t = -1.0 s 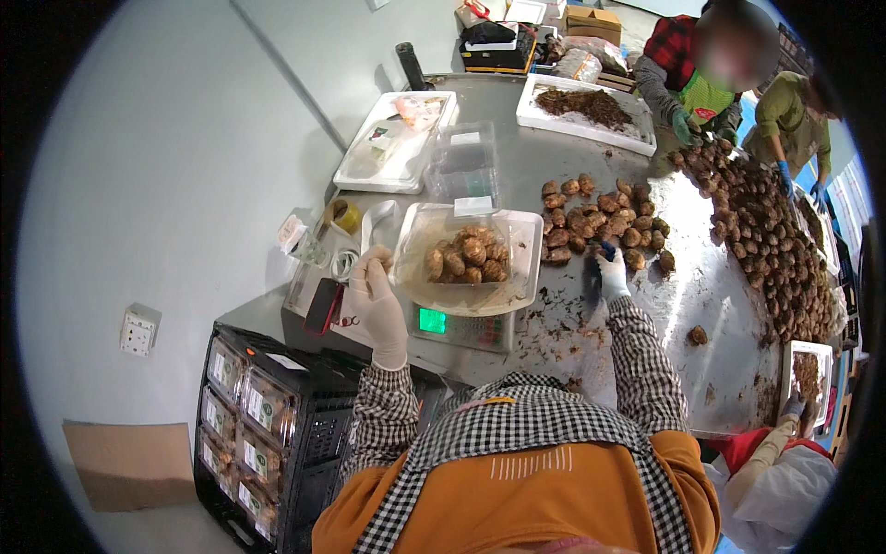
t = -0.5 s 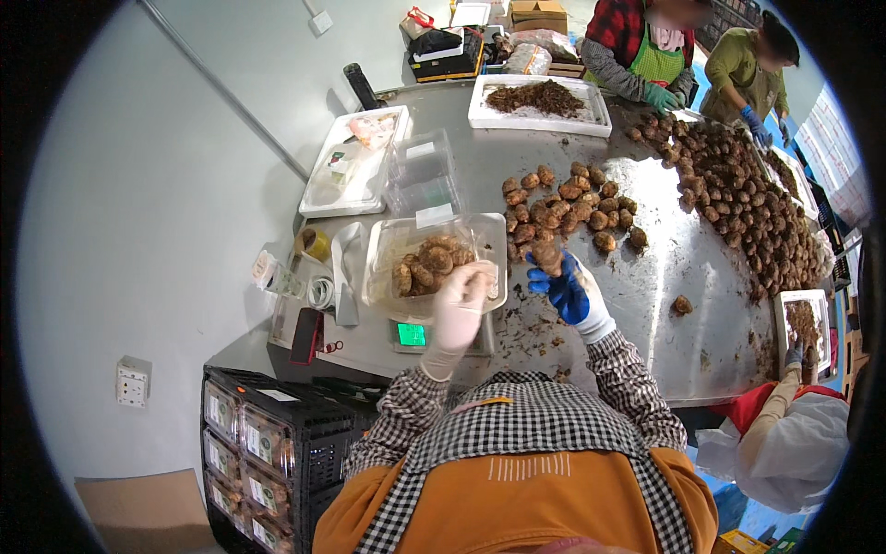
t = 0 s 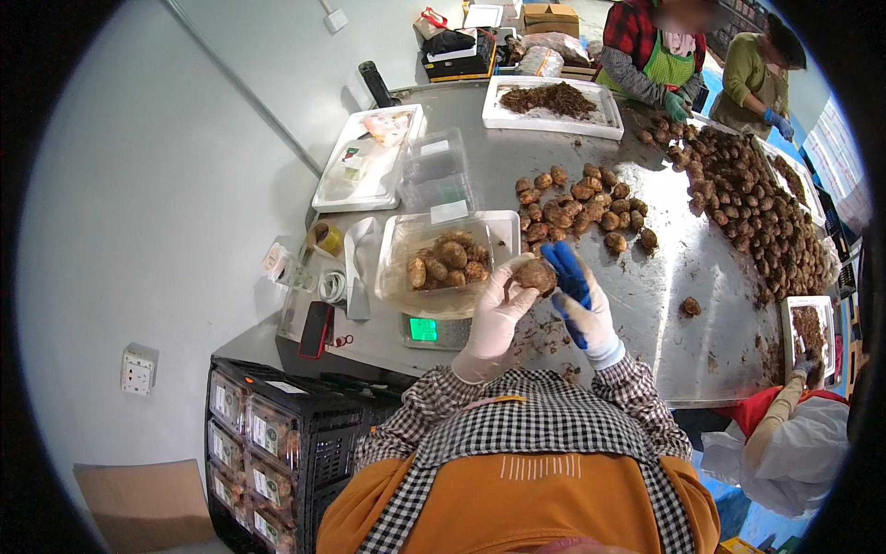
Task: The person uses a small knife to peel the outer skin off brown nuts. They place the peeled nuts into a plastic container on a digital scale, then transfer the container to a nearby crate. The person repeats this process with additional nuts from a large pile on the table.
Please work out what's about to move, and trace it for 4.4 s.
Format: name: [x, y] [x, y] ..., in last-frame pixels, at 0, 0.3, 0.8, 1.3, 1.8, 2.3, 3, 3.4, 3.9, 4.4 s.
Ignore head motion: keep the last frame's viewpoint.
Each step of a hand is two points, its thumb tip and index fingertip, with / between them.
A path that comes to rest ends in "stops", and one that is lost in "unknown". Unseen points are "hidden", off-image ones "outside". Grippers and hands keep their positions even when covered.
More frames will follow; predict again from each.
brown taro-like nut: [536, 276] [529, 285] [519, 294] [516, 300] [517, 299] [522, 291] [523, 293] [527, 298] [446, 251] [454, 250]
small blue-handled knife: [570, 277] [572, 275] [551, 287] [545, 293] [550, 284] [547, 288] [552, 286] [549, 292] [548, 297] [547, 301]
left hand: [536, 291]/[530, 259] [530, 296]/[526, 260] [505, 280]/[530, 272] [510, 286]/[519, 279] [503, 271]/[530, 282] [515, 280]/[523, 273] [513, 278]/[531, 280] [523, 292]/[531, 283] [455, 260]/[446, 252] [488, 346]/[487, 345]
right hand: [561, 295]/[562, 244] [564, 285]/[558, 261] [544, 299]/[540, 282] [540, 303]/[539, 295] [545, 294]/[539, 294] [542, 296]/[537, 286] [550, 295]/[545, 294] [546, 299]/[541, 298] [543, 296]/[550, 305] [542, 308]/[542, 296]

